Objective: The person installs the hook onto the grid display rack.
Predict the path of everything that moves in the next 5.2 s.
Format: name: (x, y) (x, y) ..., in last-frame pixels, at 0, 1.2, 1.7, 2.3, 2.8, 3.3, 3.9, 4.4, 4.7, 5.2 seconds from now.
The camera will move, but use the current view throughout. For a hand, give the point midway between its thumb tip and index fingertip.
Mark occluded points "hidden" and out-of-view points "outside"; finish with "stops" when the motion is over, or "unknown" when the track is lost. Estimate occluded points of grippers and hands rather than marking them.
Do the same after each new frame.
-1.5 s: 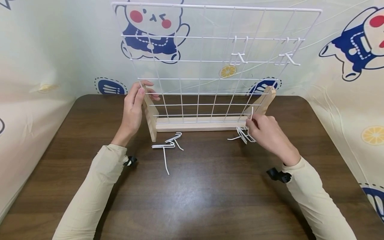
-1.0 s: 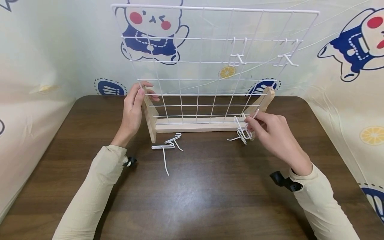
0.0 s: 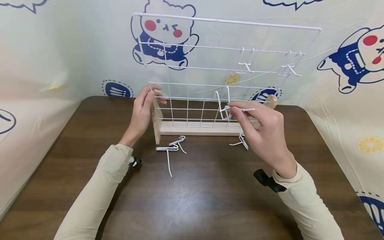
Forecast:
white wire hook: (226, 108) (212, 77) (209, 65) (204, 63) (203, 60) (201, 65) stops
right hand: (225, 108) (211, 77) (206, 65) (198, 61) (197, 57) (189, 70) (200, 91) (211, 108) (218, 113) (225, 118)

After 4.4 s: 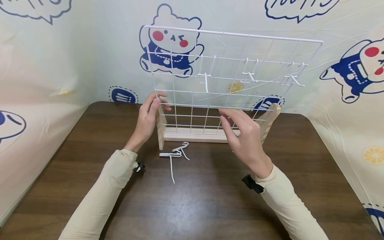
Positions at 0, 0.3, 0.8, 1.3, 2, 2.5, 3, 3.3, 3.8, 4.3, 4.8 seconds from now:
white wire hook: (241, 149) (241, 149) (241, 149) (241, 149) (241, 149) (241, 149) (240, 152) hidden hidden hidden (250, 144)
right hand: (216, 114) (222, 120) (229, 124) (233, 130) (237, 134) (236, 146) (235, 153) (235, 152) (234, 152) (232, 148) (232, 143)

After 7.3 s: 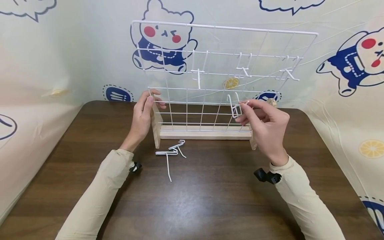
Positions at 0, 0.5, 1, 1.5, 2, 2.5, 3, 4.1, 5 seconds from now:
white wire hook: (236, 107) (237, 94) (237, 96) (234, 101) stops
right hand: (236, 106) (237, 95) (237, 96) (232, 100) (228, 108) (238, 106) (245, 109) (190, 128) (175, 153)

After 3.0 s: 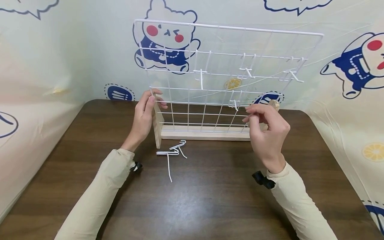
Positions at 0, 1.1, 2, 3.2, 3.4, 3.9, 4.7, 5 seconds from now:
white wire hook: (179, 146) (179, 146) (178, 146) (186, 150) (188, 150) (192, 153) stops
right hand: (248, 110) (192, 129) (176, 153) (187, 163) (190, 160) (194, 151) (186, 157) (186, 156)

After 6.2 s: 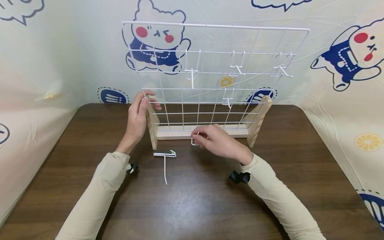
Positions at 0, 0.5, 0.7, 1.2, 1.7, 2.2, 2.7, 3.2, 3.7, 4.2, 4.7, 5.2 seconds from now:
white wire hook: (196, 138) (201, 129) (203, 125) (219, 123) (236, 119) stops
right hand: (187, 138) (192, 132) (197, 130) (213, 127) (231, 122) (232, 121) (228, 132) (227, 134) (220, 142) (211, 150) (200, 155) (183, 155)

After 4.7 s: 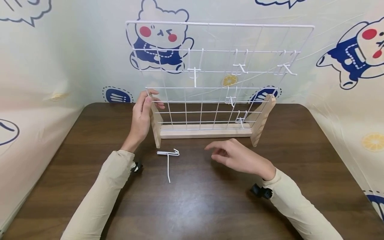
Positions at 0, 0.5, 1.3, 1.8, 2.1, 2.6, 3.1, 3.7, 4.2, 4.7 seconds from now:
white wire hook: (168, 156) (168, 156) (168, 156) (167, 154) (167, 155) (168, 157) (170, 159) (174, 163) stops
right hand: (203, 154) (186, 154) (164, 157) (164, 170) (170, 166) (177, 167) (178, 160) (171, 156) (162, 161) (165, 160)

